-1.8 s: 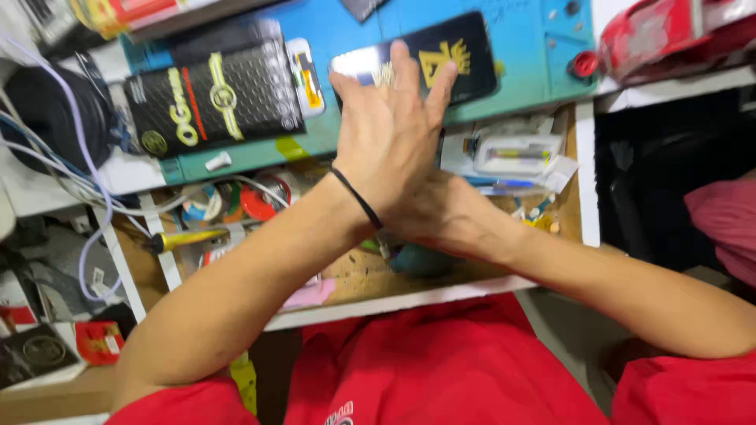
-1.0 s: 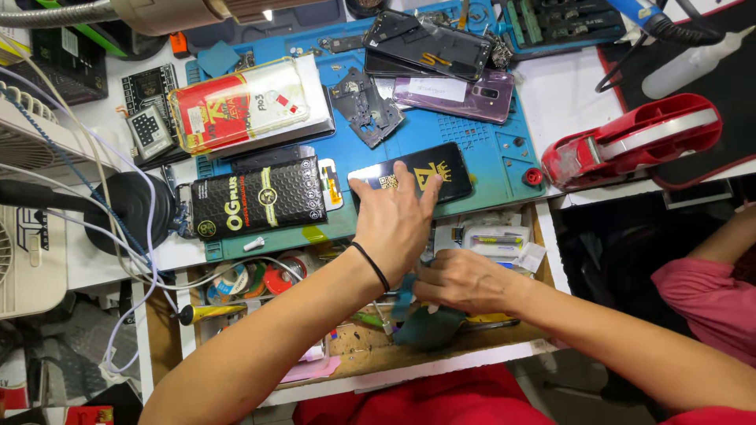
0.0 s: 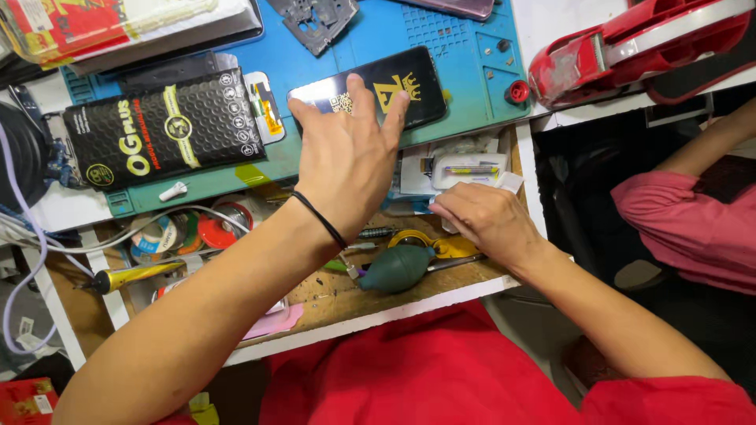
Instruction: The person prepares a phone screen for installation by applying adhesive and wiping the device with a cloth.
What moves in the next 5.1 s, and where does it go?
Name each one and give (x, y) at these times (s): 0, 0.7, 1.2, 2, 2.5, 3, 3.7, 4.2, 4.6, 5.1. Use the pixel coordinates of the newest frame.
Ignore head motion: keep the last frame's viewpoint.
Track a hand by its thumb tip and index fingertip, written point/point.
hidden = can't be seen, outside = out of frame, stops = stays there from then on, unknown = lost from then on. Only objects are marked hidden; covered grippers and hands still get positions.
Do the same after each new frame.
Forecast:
black phone with gold logo and QR code: (369, 94) (369, 94) (369, 94) (369, 94) (378, 103) (378, 107) (380, 118) (374, 118) (365, 118) (361, 129)
left hand: (372, 140)/(402, 99) (375, 143)/(400, 95) (375, 141)/(400, 94) (363, 137)/(376, 104) (279, 57)/(302, 30) (287, 58)/(304, 50) (295, 82)/(304, 78) (280, 139)/(266, 133) (319, 167)/(325, 172) (335, 170)/(338, 174)
right hand: (436, 205)/(442, 208) (565, 183)/(505, 188) (475, 144)/(435, 159) (410, 140)/(383, 96) (405, 148)/(378, 98) (403, 147)/(371, 104) (410, 149)/(371, 113) (419, 151)/(373, 121) stops

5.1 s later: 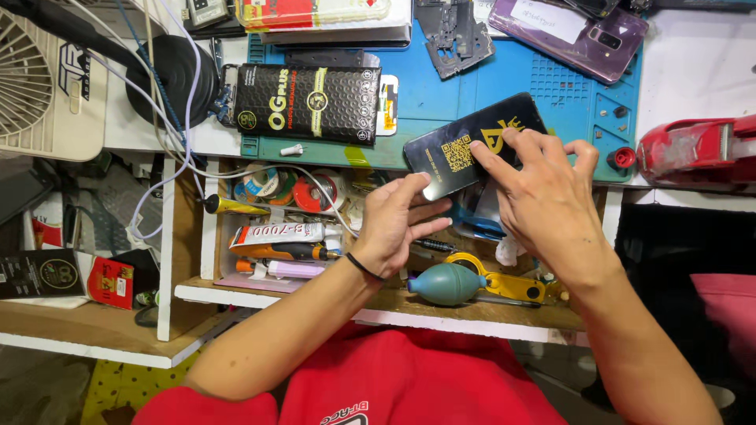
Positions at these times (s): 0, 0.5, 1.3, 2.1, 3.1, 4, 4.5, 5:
black phone with gold logo and QR code: (475, 146) (482, 148) (498, 157) (495, 168) (454, 244) (457, 224) (522, 171) (526, 156)
left hand: (428, 177)/(427, 182) (435, 173)/(433, 179) (464, 201)/(462, 201) (408, 180)/(435, 202) (443, 217)/(444, 228) (463, 172)/(460, 191) (436, 74)/(475, 97) (399, 153)/(422, 143)
right hand: (506, 180)/(477, 147) (506, 184)/(483, 153) (470, 212)/(491, 159) (464, 214)/(495, 159) (439, 293)/(442, 256) (427, 285)/(453, 201) (504, 207)/(559, 131) (512, 179)/(570, 126)

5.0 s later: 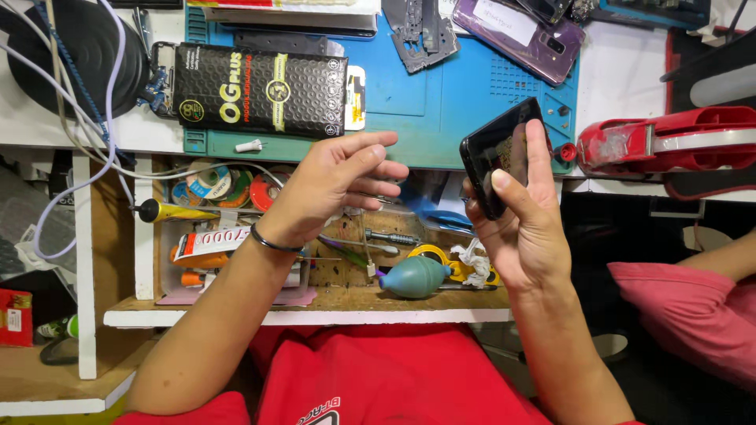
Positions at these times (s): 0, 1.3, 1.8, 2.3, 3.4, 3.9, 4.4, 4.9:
black phone with gold logo and QR code: (504, 155) (621, 141) (674, 160) (561, 135) (567, 146) (562, 141) (561, 145) (553, 154)
crumpled white tissue: (475, 262) (475, 262) (521, 240) (403, 195) (406, 176) (429, 213) (486, 259) (474, 253)
left hand: (383, 151)/(399, 140) (433, 242)/(445, 249) (483, 257)/(474, 246) (396, 185)/(408, 169) (396, 161)/(409, 164) (432, 204)/(439, 189) (483, 228)/(491, 230) (471, 211)/(473, 214)
right hand: (495, 177)/(535, 125) (584, 151)/(678, 118) (634, 173)/(740, 141) (519, 157)/(612, 111) (535, 159)/(606, 126) (527, 151)/(604, 124) (522, 161)/(609, 129) (514, 178)/(596, 135)

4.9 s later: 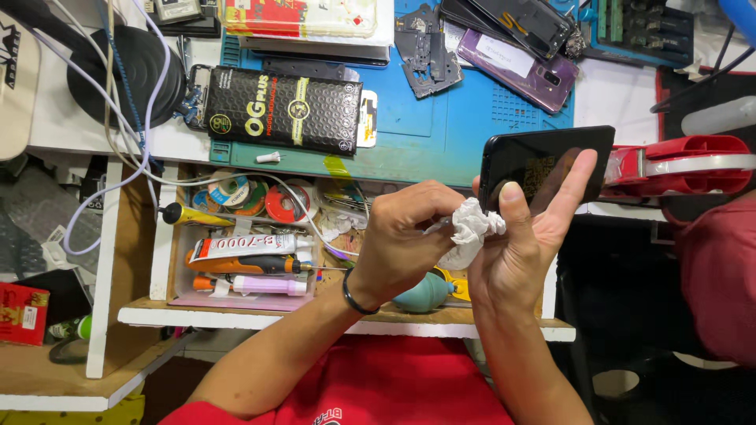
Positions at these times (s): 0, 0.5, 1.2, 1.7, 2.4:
black phone with gold logo and QR code: (547, 169) (525, 184) (516, 181) (513, 188) (517, 188)
crumpled white tissue: (470, 231) (430, 204) (472, 249) (456, 204) (387, 181)
left hand: (472, 217)/(473, 220) (446, 200)/(429, 195) (467, 226)/(470, 233) (452, 188)/(455, 184) (390, 162)/(392, 156)
right hand: (511, 188)/(588, 155) (491, 203)/(569, 163) (496, 206)/(557, 163) (480, 215)/(554, 163) (505, 200)/(546, 170)

